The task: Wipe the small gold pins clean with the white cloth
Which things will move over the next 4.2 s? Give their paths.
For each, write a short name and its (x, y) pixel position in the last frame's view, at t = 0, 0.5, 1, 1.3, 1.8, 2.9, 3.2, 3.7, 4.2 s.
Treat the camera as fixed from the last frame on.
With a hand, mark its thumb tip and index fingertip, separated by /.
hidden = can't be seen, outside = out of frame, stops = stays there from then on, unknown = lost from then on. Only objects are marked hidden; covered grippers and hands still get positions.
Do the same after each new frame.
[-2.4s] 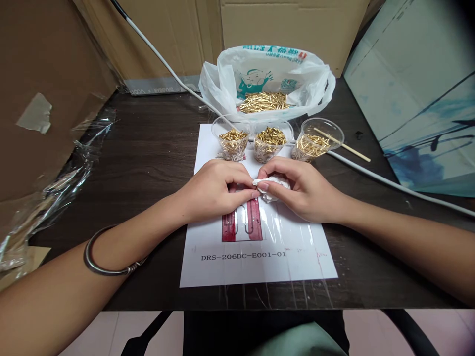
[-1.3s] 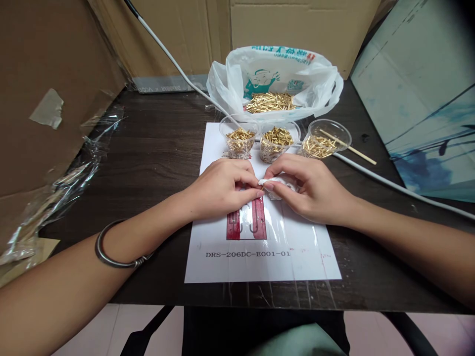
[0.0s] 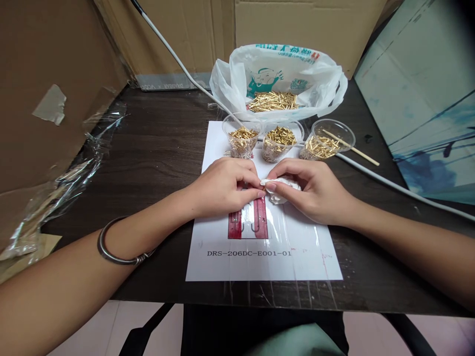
white cloth: (280, 188) (279, 188) (279, 188) (276, 188) (274, 189) (290, 181) (290, 180) (287, 188) (290, 185)
small gold pin: (263, 188) (264, 188) (264, 188) (263, 188) (259, 186) (263, 186) (261, 181) (261, 186) (268, 176)
left hand: (262, 193)/(262, 198) (264, 193)/(262, 197) (265, 193)/(261, 197) (264, 192)/(261, 197) (255, 180)/(265, 185) (261, 191)/(261, 191) (260, 187)/(256, 188) (266, 180)/(262, 183) (271, 185)/(278, 167)
right hand: (271, 188)/(268, 186) (271, 187)/(270, 186) (274, 187)/(270, 187) (272, 188)/(270, 187) (269, 191)/(267, 189) (281, 173)/(272, 172) (274, 182)/(269, 178) (267, 191)/(263, 191) (271, 188)/(268, 193)

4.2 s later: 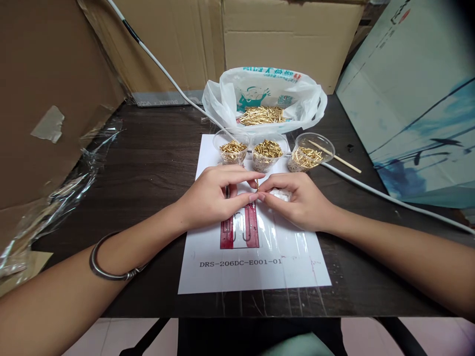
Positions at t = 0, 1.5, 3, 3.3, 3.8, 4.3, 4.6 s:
left hand: (259, 196)/(266, 179) (258, 204)/(264, 204) (257, 202)/(264, 205) (258, 199)/(261, 204) (256, 192)/(260, 197) stops

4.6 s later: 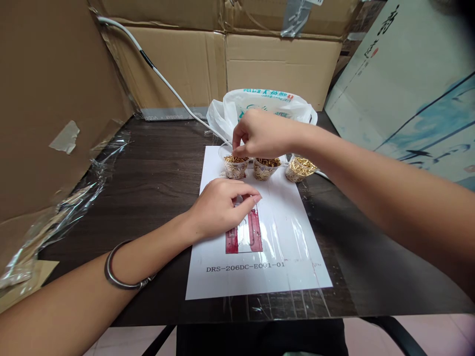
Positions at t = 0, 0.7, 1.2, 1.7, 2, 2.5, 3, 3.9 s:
white cloth: hidden hidden hidden hidden hidden hidden (333, 239) (292, 208)
small gold pin: (234, 154) (257, 184) (261, 190) (267, 192) (258, 186) (260, 195) (259, 192) (259, 188)
short gold pin piece: hidden hidden hidden (264, 156) (268, 150) hidden hidden (269, 193)
left hand: (259, 198)/(262, 203) (258, 190)/(255, 181) (257, 194)/(260, 195) (260, 196)/(265, 194) (256, 192)/(259, 190) (258, 197)/(259, 196) (257, 195)/(258, 194) (257, 191)/(260, 190)
right hand: (237, 154)/(240, 155) (260, 182)/(263, 189) (273, 153)/(269, 155) (269, 157)/(267, 156) (273, 150)/(269, 153) unknown

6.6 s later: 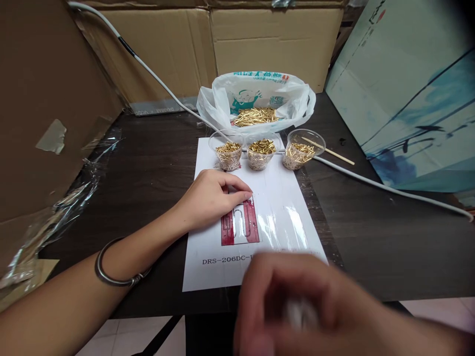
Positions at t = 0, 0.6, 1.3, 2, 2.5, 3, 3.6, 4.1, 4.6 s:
white cloth: (300, 314) (282, 185) (282, 188) (281, 187) (278, 189) (278, 190) (277, 190) (273, 187) (273, 190)
right hand: (253, 339)/(235, 337) (257, 189)/(255, 192) (257, 192)/(257, 196) (257, 193)/(255, 195) (255, 194)/(253, 198) (254, 195)/(254, 197) (254, 195)/(255, 198) (270, 192)/(259, 188) (261, 192)/(254, 193)

